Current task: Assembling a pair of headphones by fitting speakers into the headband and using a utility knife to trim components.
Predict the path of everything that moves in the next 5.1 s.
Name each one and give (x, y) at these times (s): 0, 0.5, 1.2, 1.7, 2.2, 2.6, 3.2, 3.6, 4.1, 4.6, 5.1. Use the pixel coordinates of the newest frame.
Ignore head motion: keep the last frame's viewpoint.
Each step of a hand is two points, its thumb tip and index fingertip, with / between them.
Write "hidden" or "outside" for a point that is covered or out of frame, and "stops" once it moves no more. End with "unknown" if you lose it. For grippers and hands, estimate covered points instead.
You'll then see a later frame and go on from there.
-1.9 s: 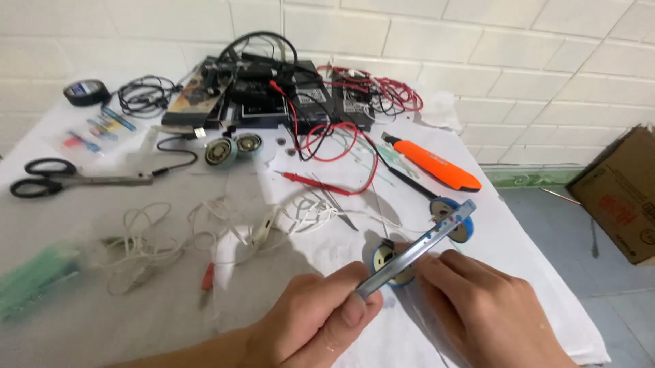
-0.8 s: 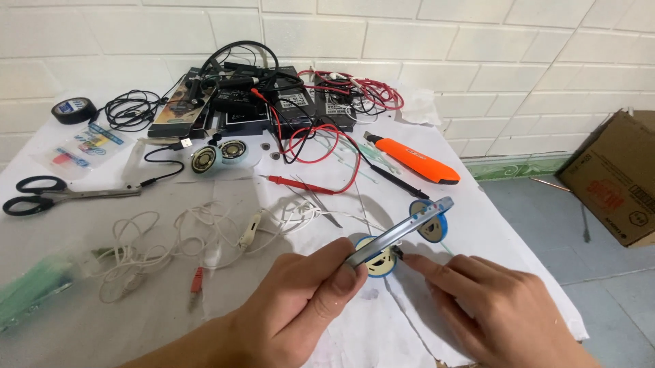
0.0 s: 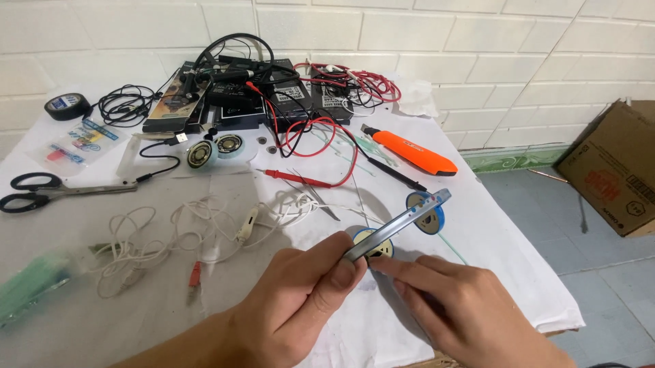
blue headphones with silver-blue headband: (397, 224) (398, 226) (391, 217) (393, 217) (393, 215) (393, 216) (394, 215) (395, 215) (392, 214) (391, 214) (388, 208)
light blue and grey utility knife: (404, 272) (431, 288) (426, 304) (432, 310) (424, 285) (455, 286) (427, 301) (444, 286) (428, 288) (426, 314) hidden
left hand: (355, 268)/(339, 291) (356, 267)/(336, 292) (344, 261)/(328, 288) (341, 259)/(370, 274) (345, 258)/(333, 286) (349, 260)/(337, 285) (349, 264)/(336, 287) (350, 262)/(336, 287) (346, 261)/(330, 288) (350, 261)/(325, 286) (344, 257)/(332, 284)
right hand: (402, 287)/(372, 263) (413, 294)/(404, 250) (421, 310)/(400, 280) (423, 312)/(397, 286) (392, 270)/(371, 249) (431, 281)/(399, 256) (405, 288)/(378, 261) (422, 281)/(396, 258) (412, 278)/(398, 251) (406, 306)/(381, 267) (378, 282)/(362, 254)

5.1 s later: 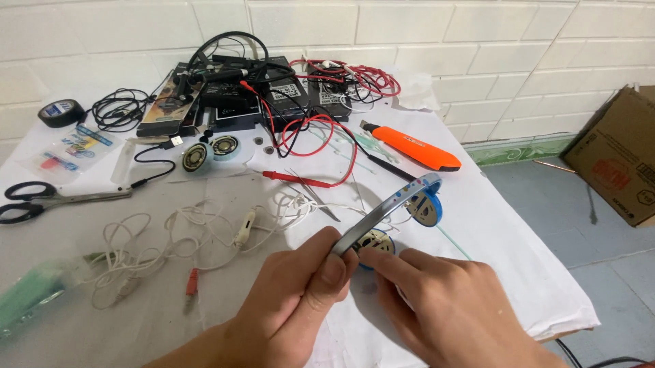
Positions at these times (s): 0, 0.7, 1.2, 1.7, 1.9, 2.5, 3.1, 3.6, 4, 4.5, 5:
light blue and grey utility knife: hidden hidden hidden (437, 278) (442, 278) (420, 282) (420, 281) (420, 280) (418, 280) (415, 286) hidden
left hand: (341, 261)/(330, 289) (345, 263)/(329, 292) (344, 262)/(325, 290) (338, 257)/(338, 281) (340, 256)/(334, 281) (338, 257)/(343, 278) (336, 258)/(334, 284) (337, 257)/(339, 283) (340, 258)/(334, 285) (336, 262)/(345, 284) (342, 261)/(332, 288)
right hand: (380, 284)/(362, 255) (372, 287)/(366, 248) (394, 267)/(388, 246) (413, 282)/(393, 249) (419, 283)/(398, 244) (390, 265)/(375, 240) (392, 267)/(384, 244) (395, 266)/(377, 240) (398, 257)/(382, 239) (394, 277)/(377, 245) (400, 266)/(387, 237)

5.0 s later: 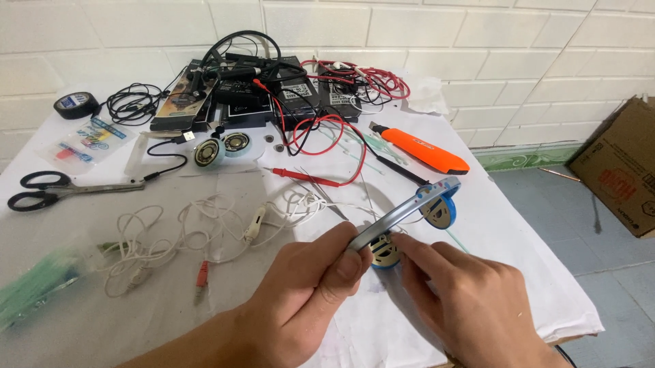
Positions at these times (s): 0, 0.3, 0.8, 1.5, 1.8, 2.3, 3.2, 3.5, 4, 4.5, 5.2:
light blue and grey utility knife: hidden hidden hidden hidden hidden hidden hidden (442, 316) (434, 329) (426, 307) (416, 279)
right hand: (409, 264)/(397, 236) (391, 276)/(379, 248) (409, 260)/(397, 240) (390, 279)/(375, 249) (393, 275)/(382, 244) (404, 294)/(393, 269) (410, 274)/(401, 249) (423, 289)/(404, 261) (407, 297)/(388, 270) (403, 269)/(392, 247) (398, 282)/(402, 239)

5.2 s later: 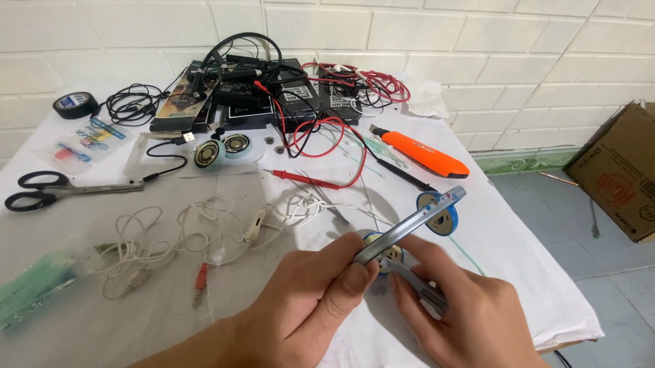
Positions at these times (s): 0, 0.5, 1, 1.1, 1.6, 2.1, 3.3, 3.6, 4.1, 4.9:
light blue and grey utility knife: (418, 284) (447, 299) (433, 302) (433, 300) (436, 300) (514, 326) hidden hidden hidden hidden
right hand: (399, 287)/(403, 243) (446, 307)/(439, 268) (443, 315)/(422, 272) (443, 314)/(420, 277) (440, 309)/(421, 279) (530, 321)/(496, 289) (405, 281)/(388, 253) (405, 272)/(397, 255) (396, 273)/(392, 244) (402, 264)/(398, 247)

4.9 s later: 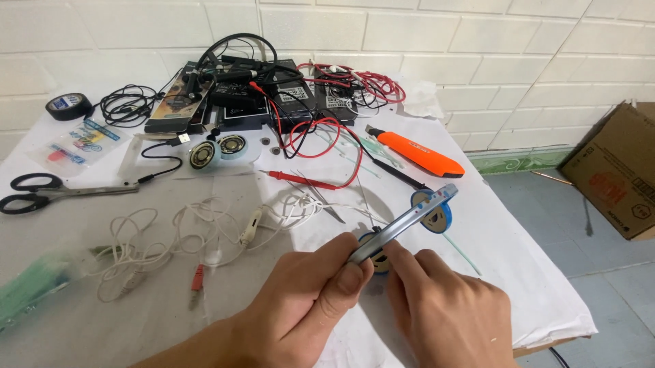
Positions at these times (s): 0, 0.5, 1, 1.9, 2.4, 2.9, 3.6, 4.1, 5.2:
light blue and grey utility knife: hidden hidden (439, 307) (433, 328) (451, 301) (427, 291) (450, 302) (435, 293) (421, 289)
left hand: (361, 269)/(347, 295) (363, 271)/(343, 295) (364, 270)/(351, 293) (365, 271)/(356, 294) (366, 275)/(354, 292) (365, 270)/(355, 294) (363, 272)/(363, 288) (366, 273)/(355, 293) (365, 273)/(360, 290)
right hand: (398, 264)/(394, 247) (381, 287)/(376, 265) (425, 292)/(404, 264) (410, 308)/(388, 277) (425, 291)/(406, 266) (403, 279)/(388, 253) (424, 291)/(406, 265) (419, 289)/(422, 255) (415, 282)/(411, 257)

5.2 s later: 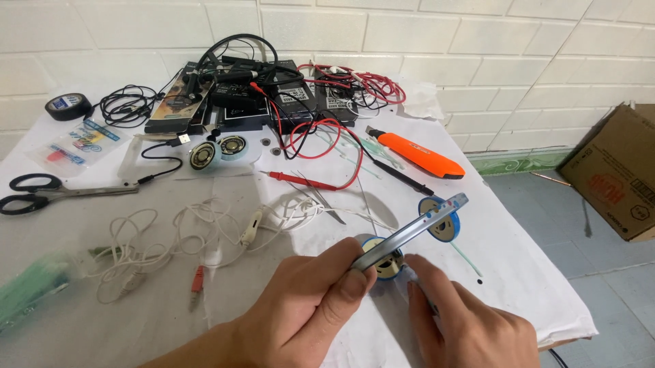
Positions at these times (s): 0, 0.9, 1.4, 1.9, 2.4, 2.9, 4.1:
light blue and grey utility knife: (422, 291) (417, 292) (434, 309) (440, 307) (415, 325) (439, 315) (417, 320)
left hand: (367, 276)/(362, 293) (365, 274)/(354, 295) (368, 274)/(348, 298) (363, 273)/(343, 296) (360, 271)/(346, 298) (365, 274)/(347, 298) (363, 273)/(343, 302)
right hand: (416, 284)/(412, 259) (419, 296)/(407, 266) (412, 289)/(402, 257) (420, 290)/(408, 260) (405, 311)/(391, 280) (412, 308)/(395, 278) (391, 306)/(374, 272)

